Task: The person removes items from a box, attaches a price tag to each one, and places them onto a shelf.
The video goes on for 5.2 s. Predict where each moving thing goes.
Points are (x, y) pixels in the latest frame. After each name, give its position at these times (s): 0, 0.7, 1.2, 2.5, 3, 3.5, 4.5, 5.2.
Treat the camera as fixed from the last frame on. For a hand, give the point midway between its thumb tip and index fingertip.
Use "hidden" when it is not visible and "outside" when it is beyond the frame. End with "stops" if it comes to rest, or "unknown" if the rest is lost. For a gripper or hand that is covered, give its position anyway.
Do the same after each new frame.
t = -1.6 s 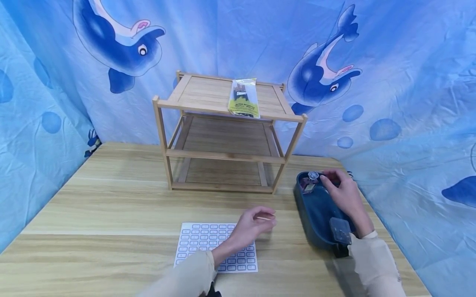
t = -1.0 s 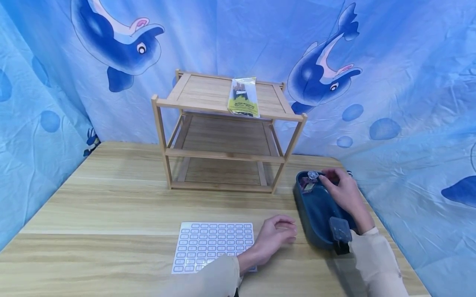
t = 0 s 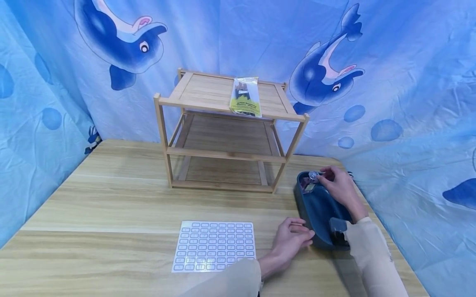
pink glass perfume bottle: (309, 182) (310, 182) (310, 182) (310, 182) (312, 184) (320, 182) (303, 190) (285, 201)
left hand: (308, 230) (312, 229) (313, 230) (313, 230) (313, 229) (312, 229) (301, 227) (253, 206)
right hand: (318, 174) (316, 174) (313, 174) (309, 175) (316, 174) (326, 172) (305, 180) (289, 193)

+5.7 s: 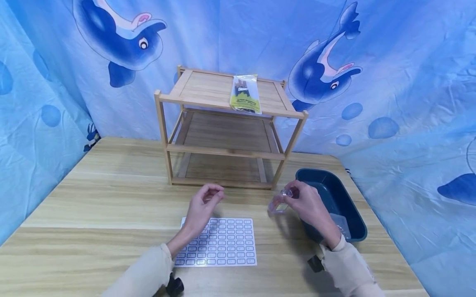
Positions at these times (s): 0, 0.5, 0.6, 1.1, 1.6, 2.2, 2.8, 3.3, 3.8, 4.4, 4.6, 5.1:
left hand: (218, 193) (194, 192) (191, 193) (187, 197) (182, 207) (182, 215) (182, 219) (181, 223) (181, 222) (185, 212) stops
right hand: (281, 196) (276, 199) (276, 200) (275, 198) (268, 197) (244, 224) (245, 223) (245, 224) (245, 224) (248, 222) (247, 222) (232, 217)

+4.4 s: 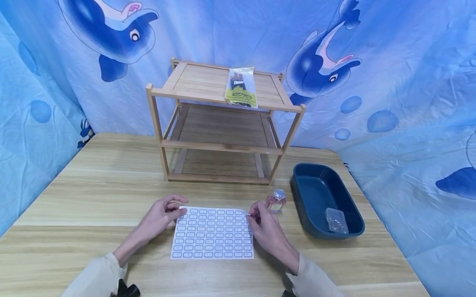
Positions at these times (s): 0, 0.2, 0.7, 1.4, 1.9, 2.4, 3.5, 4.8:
right hand: (245, 219) (244, 219) (229, 214) (196, 214) (188, 212) (187, 213) (187, 214) (192, 213)

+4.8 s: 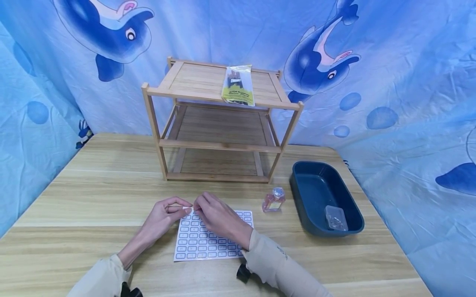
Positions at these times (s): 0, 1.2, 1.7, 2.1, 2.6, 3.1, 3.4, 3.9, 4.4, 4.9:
small blue-bordered price sticker: (196, 211) (202, 210) (211, 209) (215, 211) (213, 215) (216, 206) (220, 204) (223, 205) (235, 208) (249, 209)
left hand: (185, 210) (181, 212) (179, 217) (194, 215) (205, 220) (206, 210) (210, 208) (214, 210) (226, 212) (240, 214)
right hand: (191, 213) (197, 209) (206, 210) (210, 211) (209, 216) (217, 211) (220, 209) (223, 210) (236, 212) (250, 213)

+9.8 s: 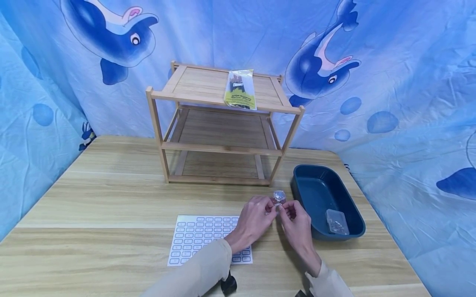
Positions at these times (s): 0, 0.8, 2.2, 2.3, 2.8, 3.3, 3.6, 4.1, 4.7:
left hand: (270, 212) (269, 211) (269, 209) (268, 209) (267, 208) (265, 202) (263, 202) (250, 198) (191, 167)

